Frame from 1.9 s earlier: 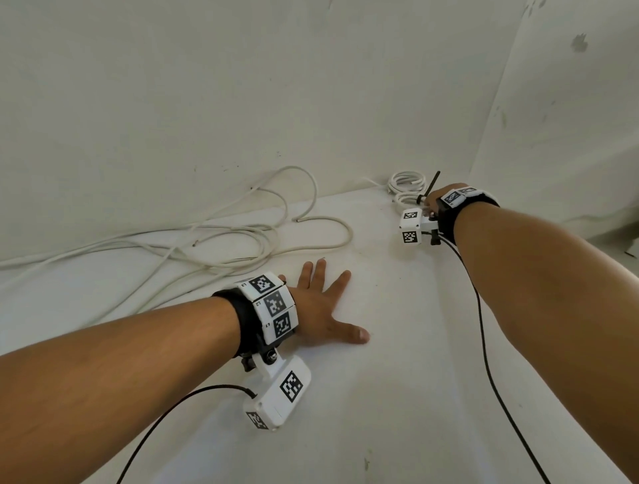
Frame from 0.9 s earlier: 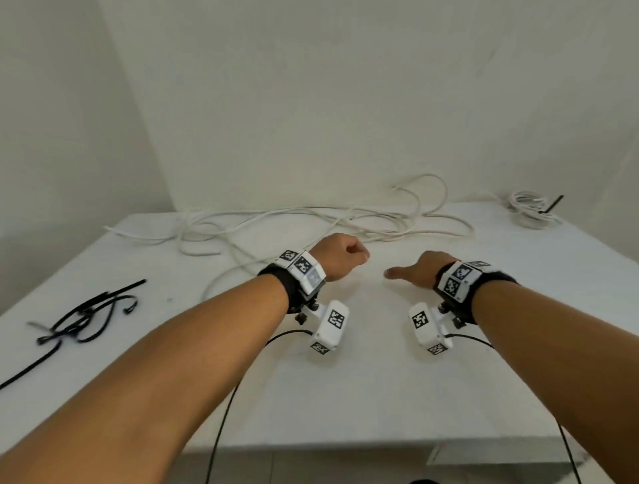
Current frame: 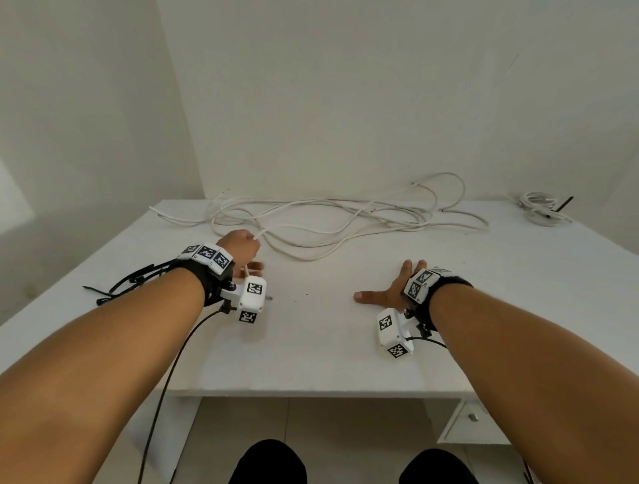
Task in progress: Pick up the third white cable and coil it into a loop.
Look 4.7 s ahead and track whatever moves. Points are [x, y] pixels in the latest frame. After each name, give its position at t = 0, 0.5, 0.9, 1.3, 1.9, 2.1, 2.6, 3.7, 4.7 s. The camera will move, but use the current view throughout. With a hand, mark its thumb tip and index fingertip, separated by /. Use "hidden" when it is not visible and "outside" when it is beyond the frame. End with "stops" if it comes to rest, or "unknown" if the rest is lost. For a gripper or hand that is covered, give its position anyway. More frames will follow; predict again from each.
white cable: [300, 251] [350, 197] [365, 174] [366, 176] [314, 234] [327, 236] [334, 215] [308, 234] [336, 192]
left hand: [257, 245]/[259, 249] [324, 186]/[339, 195] [355, 187]/[349, 210] [356, 199]/[344, 228] [299, 170]/[305, 196] [321, 201]/[314, 223] [329, 213]/[320, 236] [298, 163]/[302, 189] [327, 176]/[320, 211]
right hand: [350, 296]/[407, 261] [369, 210]/[391, 172] [373, 162]/[374, 175] [374, 155]/[377, 167] [321, 237]/[321, 243] [324, 237]/[329, 244] [342, 207]/[345, 207] [322, 242]/[325, 251] [339, 187]/[338, 201]

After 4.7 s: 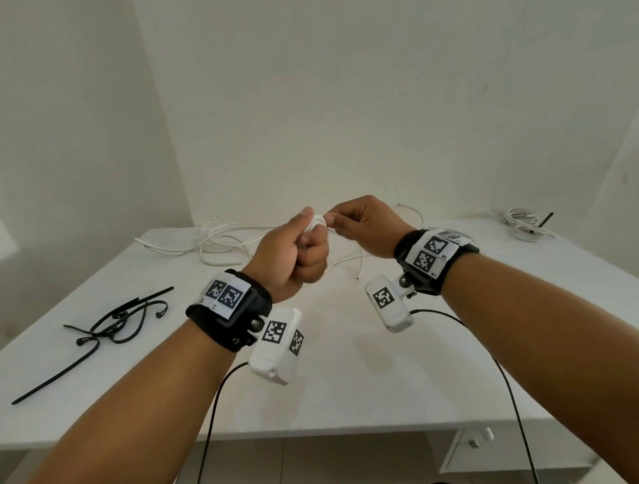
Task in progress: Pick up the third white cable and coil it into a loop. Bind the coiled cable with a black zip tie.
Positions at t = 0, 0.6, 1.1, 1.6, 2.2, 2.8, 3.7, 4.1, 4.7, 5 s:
white cable: [319, 222] [301, 241] [316, 275] [326, 241] [308, 224] [323, 255] [328, 257] [311, 249] [231, 260] [136, 289]
left hand: [309, 206]/[303, 242] [281, 177]/[287, 202] [328, 257]/[316, 280] [325, 227]/[313, 258] [312, 198]/[314, 225] [327, 259]/[320, 275] [327, 206]/[319, 250] [307, 204]/[300, 237] [221, 232]/[210, 252] [124, 261]/[106, 280]
right hand: [322, 216]/[322, 230] [313, 255]/[303, 255] [314, 277]/[318, 278] [333, 229]/[332, 234] [323, 265]/[315, 273] [321, 272]/[332, 282] [331, 231]/[321, 218] [312, 234]/[307, 213] [231, 250]/[224, 231] [196, 285]/[194, 288]

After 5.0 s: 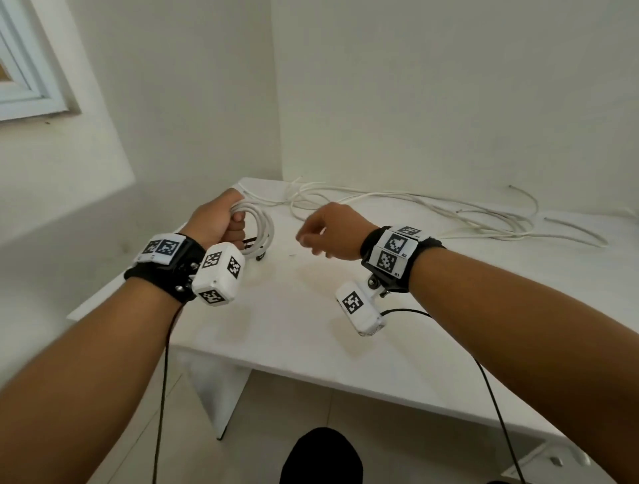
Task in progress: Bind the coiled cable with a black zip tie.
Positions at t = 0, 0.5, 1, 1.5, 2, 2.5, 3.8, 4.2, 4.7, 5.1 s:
white cable: [254, 230] [198, 242] [221, 245] [314, 252] [371, 266] [399, 268] [412, 268] [412, 260] [407, 261] [403, 265]
black zip tie: hidden [243, 240] [258, 236] [323, 220] [351, 237] [383, 258] [427, 224] [427, 216] [415, 235] [414, 237]
left hand: [245, 201]/[232, 216] [187, 219]/[174, 232] [210, 216]/[196, 233] [315, 223]/[301, 238] [373, 237]/[367, 252] [401, 238]/[398, 248] [420, 236]/[425, 246] [412, 224]/[419, 238] [410, 228]/[413, 239] [406, 233]/[413, 244]
right hand: [304, 236]/[300, 239] [263, 236]/[262, 239] [284, 227]/[282, 234] [330, 211]/[334, 219] [384, 243]/[395, 254] [404, 224]/[409, 232] [425, 219]/[432, 221] [431, 210]/[432, 215] [432, 223]/[421, 222] [430, 225]/[421, 232]

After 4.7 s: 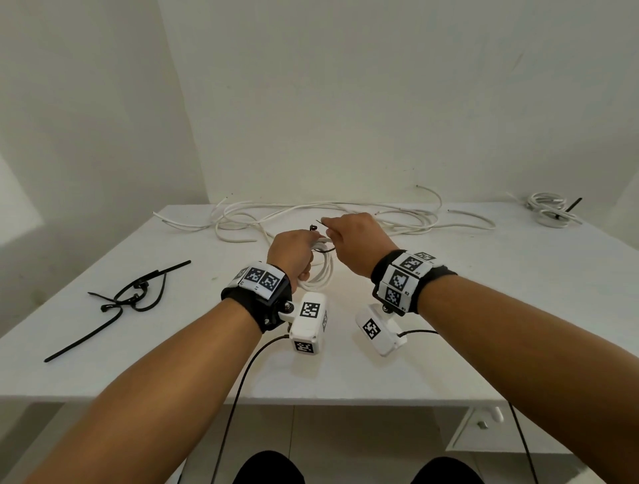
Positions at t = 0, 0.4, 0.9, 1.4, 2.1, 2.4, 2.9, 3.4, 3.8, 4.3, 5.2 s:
white cable: [318, 267] [314, 271] [313, 271] [315, 274] [332, 276] [328, 279] [330, 277] [331, 280] [333, 278] [341, 277] [381, 240]
black zip tie: [321, 242] [321, 244] [323, 246] [324, 250] [344, 249] [332, 249] [329, 253] [335, 240] [341, 229] [347, 216] [371, 222]
left hand: [316, 236]/[320, 246] [314, 241]/[320, 250] [315, 242]/[322, 256] [321, 246]/[320, 261] [340, 248]/[352, 258] [331, 246]/[328, 259] [335, 232]/[350, 253] [334, 239]/[338, 248] [342, 236]/[349, 243] [351, 232]/[341, 242] [358, 209]/[363, 223]
right hand: [334, 229]/[327, 229] [332, 231]/[328, 238] [336, 238]/[340, 251] [334, 235]/[333, 234] [345, 230]/[349, 237] [327, 228]/[329, 235] [332, 224]/[334, 220] [326, 227]/[336, 246] [334, 217]/[340, 233] [336, 213]/[344, 228] [382, 236]/[374, 224]

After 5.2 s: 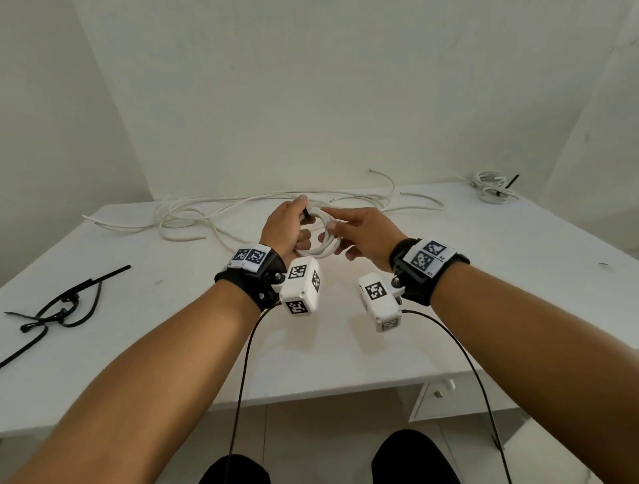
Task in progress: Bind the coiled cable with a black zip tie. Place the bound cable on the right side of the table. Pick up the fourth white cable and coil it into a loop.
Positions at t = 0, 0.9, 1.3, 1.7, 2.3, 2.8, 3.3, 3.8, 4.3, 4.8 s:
white cable: [318, 231] [505, 198] [506, 202] [506, 202] [506, 198] [501, 203] stops
black zip tie: [306, 213] [473, 198] [511, 195] [514, 196] [510, 196] stops
white cable: hidden hidden hidden hidden hidden [332, 221] [298, 236] [315, 201] [323, 182] [320, 170]
left hand: [301, 199]/[307, 213] [430, 249]/[412, 223] [422, 268]/[410, 231] [423, 268]/[411, 231] [411, 249]/[403, 234] [322, 233]/[320, 228] [286, 253]/[282, 248] [310, 200]/[308, 206] [318, 180]/[312, 193] [265, 205]/[251, 225]
right hand: [326, 225]/[319, 213] [520, 195]/[515, 194] [511, 211]/[511, 210] [513, 207]/[521, 213] [501, 203]/[523, 204] [369, 251]/[403, 256] [371, 258]/[413, 234] [371, 258]/[413, 232] [324, 182]/[323, 186] [379, 135]/[380, 145]

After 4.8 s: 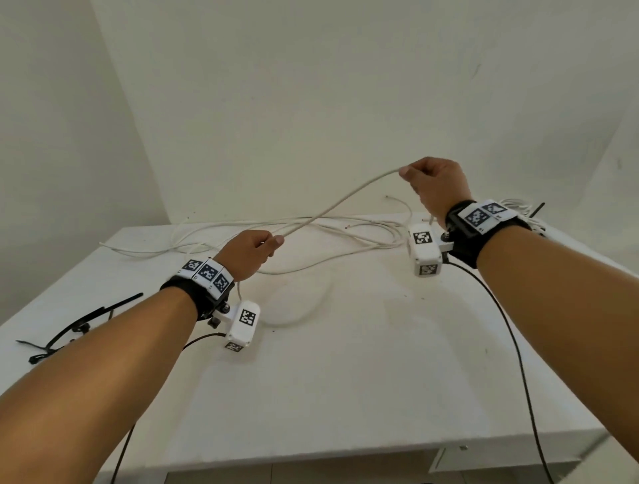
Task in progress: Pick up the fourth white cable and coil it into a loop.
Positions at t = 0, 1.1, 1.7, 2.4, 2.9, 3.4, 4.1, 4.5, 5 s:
white cable: [339, 201] [307, 204] [312, 218] [325, 201] [289, 253] [304, 250] [311, 241] [309, 241] [297, 240]
left hand: [282, 235]/[267, 256] [282, 221]/[272, 241] [291, 222]/[287, 244] [294, 240]/[309, 248] [275, 204]/[284, 214] [291, 249]/[285, 269] [302, 238]/[294, 261] [285, 202]/[289, 214] [300, 218]/[300, 235]
right hand: [402, 166]/[403, 177] [336, 187]/[337, 197] [337, 235]/[332, 223] [347, 198]/[346, 201] [295, 259]/[300, 273] [301, 252]/[306, 253] [315, 231]/[320, 235] [313, 243]/[307, 259] [303, 273]/[316, 286]

